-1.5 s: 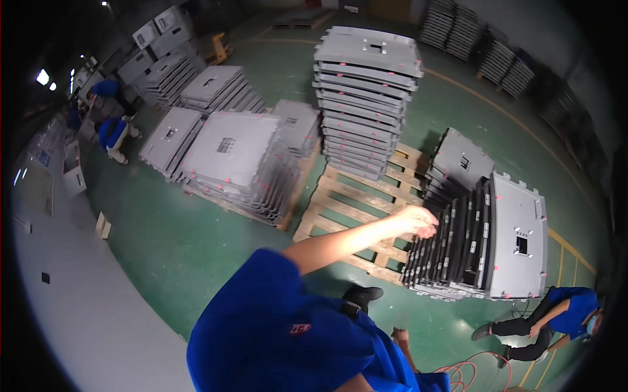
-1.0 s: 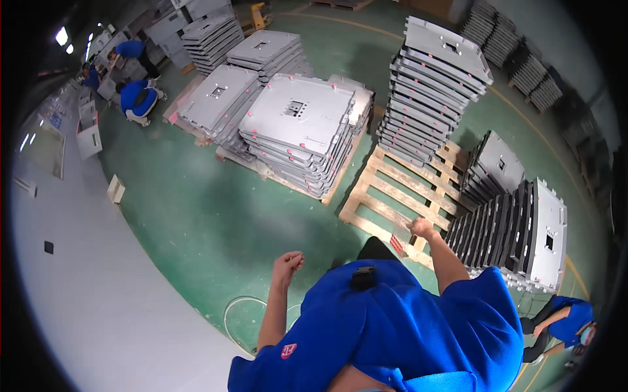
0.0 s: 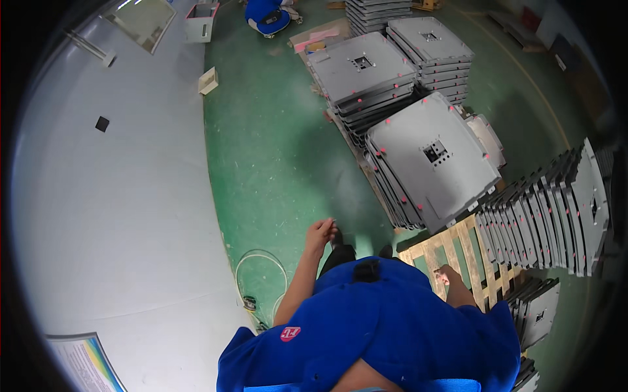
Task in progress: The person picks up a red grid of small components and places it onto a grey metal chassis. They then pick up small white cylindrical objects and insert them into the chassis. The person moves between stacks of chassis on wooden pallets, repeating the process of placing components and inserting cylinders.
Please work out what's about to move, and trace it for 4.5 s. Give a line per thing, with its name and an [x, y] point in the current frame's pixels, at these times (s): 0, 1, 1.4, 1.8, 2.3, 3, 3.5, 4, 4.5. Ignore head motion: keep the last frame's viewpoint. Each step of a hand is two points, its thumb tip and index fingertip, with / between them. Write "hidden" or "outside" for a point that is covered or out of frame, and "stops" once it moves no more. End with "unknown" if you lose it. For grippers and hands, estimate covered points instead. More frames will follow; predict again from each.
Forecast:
clear sheet of red dot stickers: [440, 279] [395, 250] [379, 228] [363, 205] [317, 206] [318, 196] [335, 194] [352, 189] [346, 191]
grey metal chassis panel with white pegs: [361, 65] [361, 65] [361, 65] [361, 65] [363, 71] [361, 71] [317, 57] [287, 68] [318, 54]
left hand: [330, 220]/[333, 222] [328, 106]/[329, 107] [339, 81]/[343, 81] [354, 69]/[357, 70] [361, 72]/[362, 75] [351, 74]/[356, 74] [312, 68]/[310, 61] [289, 77]/[284, 72] [316, 66]/[313, 61]
right hand: [436, 276]/[434, 275] [392, 244]/[393, 249] [386, 230]/[385, 235] [351, 212]/[346, 218] [307, 205]/[299, 207] [305, 191]/[296, 193] [323, 192]/[316, 197] [340, 193]/[335, 198] [333, 193]/[326, 196]

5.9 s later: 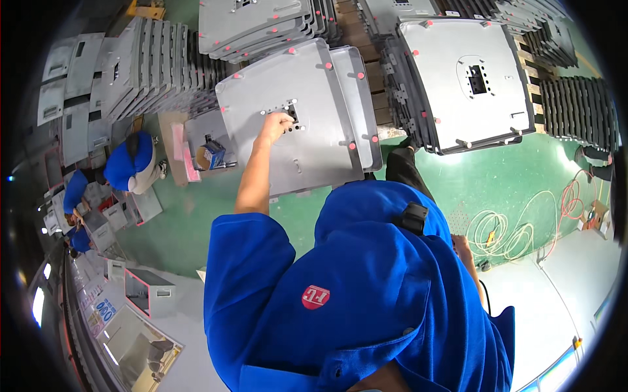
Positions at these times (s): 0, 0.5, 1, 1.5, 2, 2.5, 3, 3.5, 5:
clear sheet of red dot stickers: [458, 223] [460, 211] [464, 213] [463, 207] [463, 207] [464, 205] [464, 206] [465, 205] hidden
left hand: [292, 123]/[292, 122] [353, 76]/[354, 78] [354, 77]/[349, 78] [359, 79]/[356, 81] [356, 76]/[357, 78] [355, 76]/[356, 79] [354, 76]/[356, 78] [354, 76]/[356, 78] [365, 72]/[365, 81]
right hand: [451, 234]/[453, 244] [454, 226]/[457, 236] [457, 226]/[461, 236] [458, 221]/[462, 231] stops

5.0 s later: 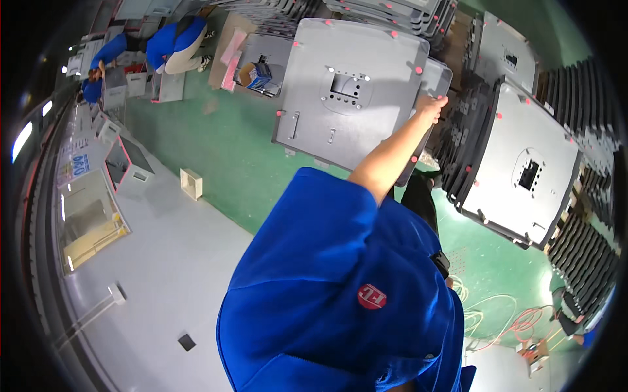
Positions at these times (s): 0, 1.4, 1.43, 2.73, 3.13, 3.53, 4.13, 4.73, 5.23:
clear sheet of red dot stickers: hidden hidden hidden hidden [451, 208] [446, 216] [397, 231] [258, 211] [238, 189]
grey metal chassis panel with white pegs: [346, 90] [350, 88] [351, 88] [359, 96] stops
left hand: [443, 97]/[439, 104] [343, 108]/[345, 97] [343, 108]/[345, 97] [394, 110]/[396, 106] [365, 167]/[371, 162] [391, 209]/[397, 208] [372, 209]/[387, 215] [280, 218]/[290, 208] [262, 228]/[266, 219]

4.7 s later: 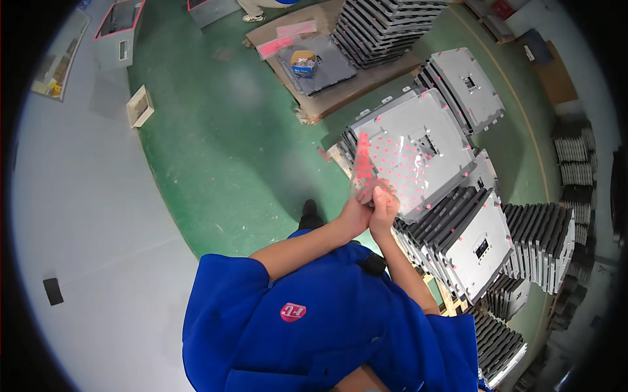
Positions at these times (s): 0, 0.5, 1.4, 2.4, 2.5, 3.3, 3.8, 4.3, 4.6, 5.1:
clear sheet of red dot stickers: [391, 165] [330, 132] [300, 132] [283, 132] [284, 133] [295, 122] [299, 102] [311, 89] [316, 99] [318, 95]
grey metal chassis panel with white pegs: [420, 147] [420, 147] [416, 151] [417, 152] [417, 154] [419, 148] [436, 179] [405, 250] [380, 284] [369, 287]
grey metal chassis panel: hidden hidden hidden hidden hidden hidden [413, 155] [410, 224] [406, 263] [408, 275]
small white cylinders: hidden [336, 180] [310, 152] [303, 148] [302, 149] [306, 141] [305, 112] [313, 103] stops
left hand: [368, 186]/[382, 183] [343, 185]/[350, 179] [311, 139]/[311, 149] [300, 138]/[302, 147] [300, 138]/[302, 148] [305, 129]/[306, 139] [309, 103]/[307, 110] [320, 96]/[317, 101] stops
right hand: [377, 189]/[367, 203] [364, 155]/[353, 160] [412, 155]/[421, 154] [418, 144]/[414, 148] [417, 143]/[414, 147] [414, 138]/[415, 149] [435, 167]/[433, 177] [415, 239]/[410, 245] [390, 278]/[382, 274] [383, 289]/[375, 284]

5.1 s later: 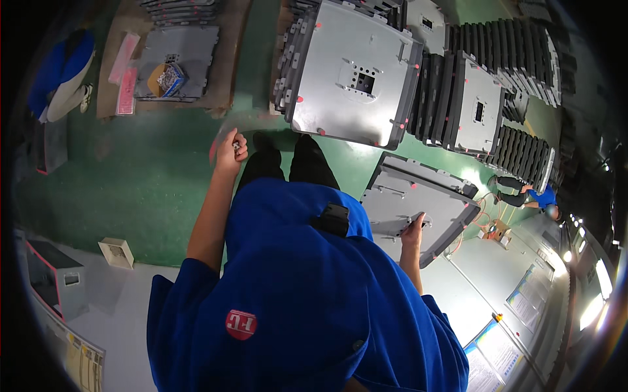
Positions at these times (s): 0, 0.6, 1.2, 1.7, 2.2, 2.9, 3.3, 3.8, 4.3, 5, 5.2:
clear sheet of red dot stickers: [231, 132] [221, 150] [222, 195] [231, 188] [227, 184] [204, 184] [206, 185] [208, 199] [220, 198] [237, 176] [255, 175]
grey metal chassis panel with white pegs: [412, 218] [414, 151] [370, 74] [365, 73] [368, 74] [371, 70] stops
grey metal chassis panel: [430, 174] [385, 101] [308, 55] [300, 57] [298, 58] hidden hidden hidden hidden hidden hidden
small white cylinders: [237, 146] [229, 164] [236, 206] [248, 205] [247, 192] [215, 186] [224, 191] [225, 186] [237, 196] [247, 189] hidden
left hand: [234, 130]/[238, 140] [224, 149]/[229, 159] [224, 197]/[235, 202] [233, 198]/[246, 201] [230, 184]/[243, 187] [197, 180]/[208, 185] [204, 180]/[219, 176] [207, 178]/[217, 170] [219, 183]/[229, 175] [239, 171]/[249, 170] [257, 172]/[272, 169]
right hand: [424, 214]/[414, 209] [415, 137]/[412, 143] [360, 61]/[369, 68] [354, 58]/[355, 66] [353, 60]/[363, 66] [369, 62]/[373, 65] [290, 97]/[283, 89] [236, 224]/[219, 226] [239, 221]/[228, 220] [256, 209]/[252, 207] [273, 213]/[271, 209]

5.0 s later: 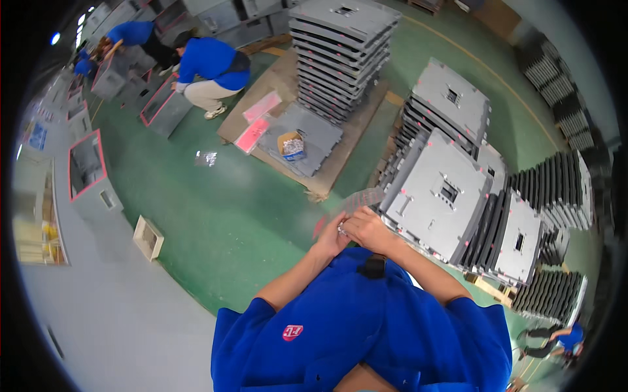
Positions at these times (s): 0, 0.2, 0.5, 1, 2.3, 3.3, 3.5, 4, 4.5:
clear sheet of red dot stickers: [345, 211] [359, 214] [390, 226] [429, 310] [499, 336] [496, 350] [504, 349] [509, 344] [513, 349]
small white cylinders: [341, 229] hidden hidden hidden [506, 319] hidden hidden hidden hidden
left hand: [342, 214]/[350, 216] [356, 218]/[367, 220] [383, 238]/[390, 239] [435, 313]/[426, 318] [508, 320]/[506, 323] [530, 326]/[529, 328] [539, 322]/[538, 324] [547, 316]/[544, 319] [545, 335]/[543, 336]
right hand: [351, 234]/[349, 229] [361, 241]/[362, 236] [389, 244]/[395, 237] [444, 302]/[431, 299] [499, 345]/[500, 343] [493, 354]/[494, 353] [501, 356]/[501, 354] [507, 350]/[507, 349] [508, 360]/[509, 358]

